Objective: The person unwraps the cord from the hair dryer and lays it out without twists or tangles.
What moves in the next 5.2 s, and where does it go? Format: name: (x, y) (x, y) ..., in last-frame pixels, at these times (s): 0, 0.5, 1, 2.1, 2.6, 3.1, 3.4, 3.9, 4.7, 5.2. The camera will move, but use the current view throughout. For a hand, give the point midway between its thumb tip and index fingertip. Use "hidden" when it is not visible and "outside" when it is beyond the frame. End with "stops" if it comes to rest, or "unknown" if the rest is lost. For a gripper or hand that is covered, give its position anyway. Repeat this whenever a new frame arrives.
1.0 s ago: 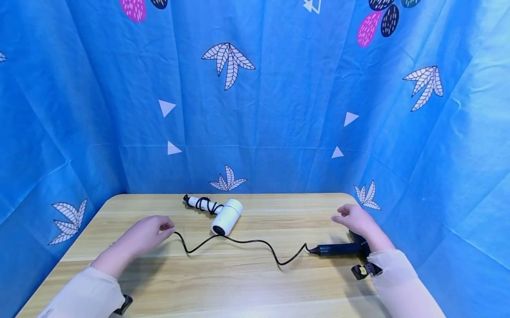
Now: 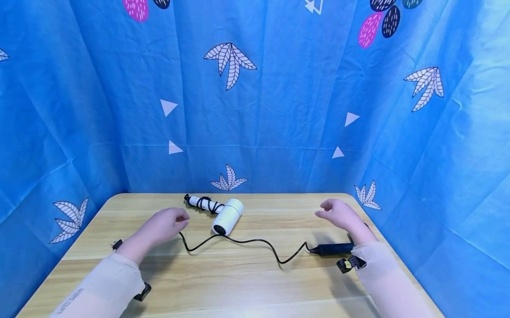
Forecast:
black power cord of the white hair dryer: (205, 204) (205, 204) (205, 204) (205, 204) (205, 204) hidden hidden hidden (218, 205) (215, 204)
left hand: (185, 222) (194, 216) (203, 209) (215, 192) (212, 191) (213, 195) (212, 198) (211, 202) (211, 203) (207, 200)
right hand: (316, 211) (303, 208) (288, 203) (254, 196) (242, 198) (237, 203) (231, 208) stops

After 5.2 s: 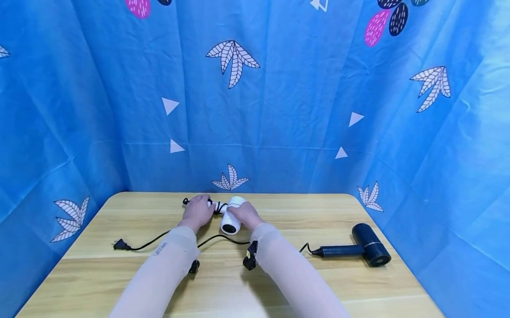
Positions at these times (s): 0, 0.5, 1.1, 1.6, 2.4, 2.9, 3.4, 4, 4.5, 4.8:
white hair dryer: (227, 212) (229, 211) (232, 212) (234, 212) (240, 207) (243, 206) (247, 204) (251, 203) (256, 201) (258, 201)
black power cord of the white hair dryer: (218, 208) (217, 207) (218, 209) (219, 210) (224, 206) (226, 205) (228, 204) (231, 202) (236, 200) (237, 201)
left hand: (208, 200) (208, 204) (205, 209) (206, 211) (211, 205) (213, 204) (215, 204) (216, 202) (219, 200) (221, 201)
right hand: (229, 211) (231, 210) (231, 211) (233, 212) (239, 207) (243, 205) (247, 204) (251, 201) (256, 201) (258, 201)

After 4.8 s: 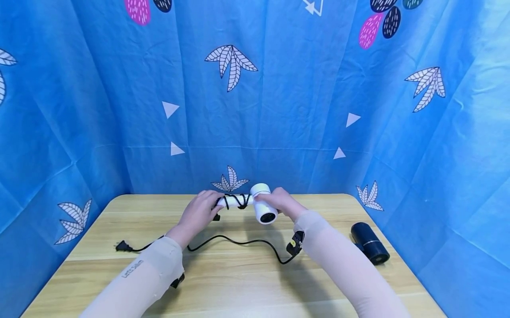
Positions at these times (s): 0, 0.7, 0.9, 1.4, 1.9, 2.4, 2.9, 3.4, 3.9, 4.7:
white hair dryer: (257, 201) (263, 200) (264, 201) stops
right hand: (258, 201) (263, 201) (265, 201) (266, 202) stops

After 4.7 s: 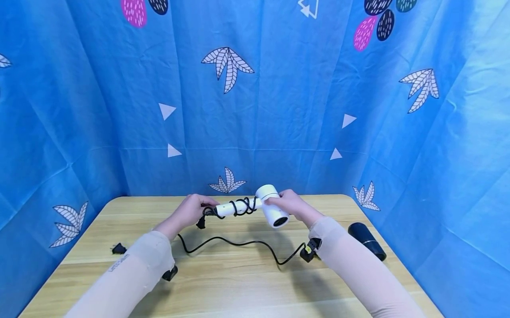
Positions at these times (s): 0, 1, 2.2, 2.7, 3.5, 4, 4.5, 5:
black power cord of the white hair dryer: (238, 207) (240, 204) (243, 203) (243, 202) stops
left hand: (211, 208) (215, 211) (217, 213) (215, 209) (212, 198) (211, 191) (211, 188) (210, 187)
right hand: (266, 205) (269, 201) (273, 198) stops

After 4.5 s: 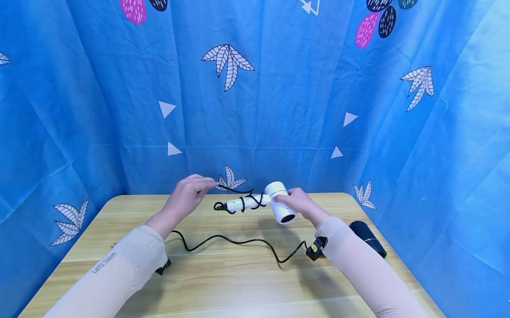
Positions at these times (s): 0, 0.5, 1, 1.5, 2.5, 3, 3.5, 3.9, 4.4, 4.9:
white hair dryer: (273, 201) (273, 201) (272, 200) (273, 200) (276, 198) (277, 197) (279, 196) (280, 196) stops
left hand: (211, 187) (211, 186) (210, 188) (210, 192) (213, 207) (215, 214) (216, 217) (216, 216) (218, 213) (218, 206)
right hand: (275, 201) (275, 201) (276, 201) (276, 200) (279, 197) (280, 196) (282, 195) (283, 195) stops

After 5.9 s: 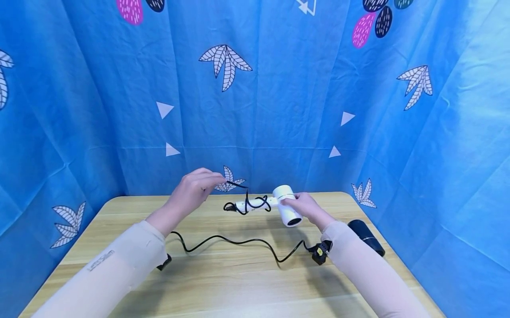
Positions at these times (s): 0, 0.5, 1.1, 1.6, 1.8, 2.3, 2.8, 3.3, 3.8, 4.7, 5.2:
white hair dryer: (280, 204) (281, 206) (280, 206) (280, 206) (281, 205) (282, 203) (283, 200) (286, 197) (290, 197) (295, 198) (294, 200)
black power cord of the white hair dryer: (247, 198) (245, 197) (241, 198) (240, 202) (242, 203) (246, 205) (247, 207) (249, 209) (249, 209) (247, 209) (244, 210)
left hand: (218, 183) (214, 175) (211, 173) (211, 181) (212, 184) (213, 193) (215, 200) (213, 204) (209, 204) (200, 203) (198, 205)
right hand: (282, 202) (282, 204) (281, 203) (282, 203) (282, 202) (284, 200) (285, 199) (288, 197) (292, 197) (297, 198) (297, 198)

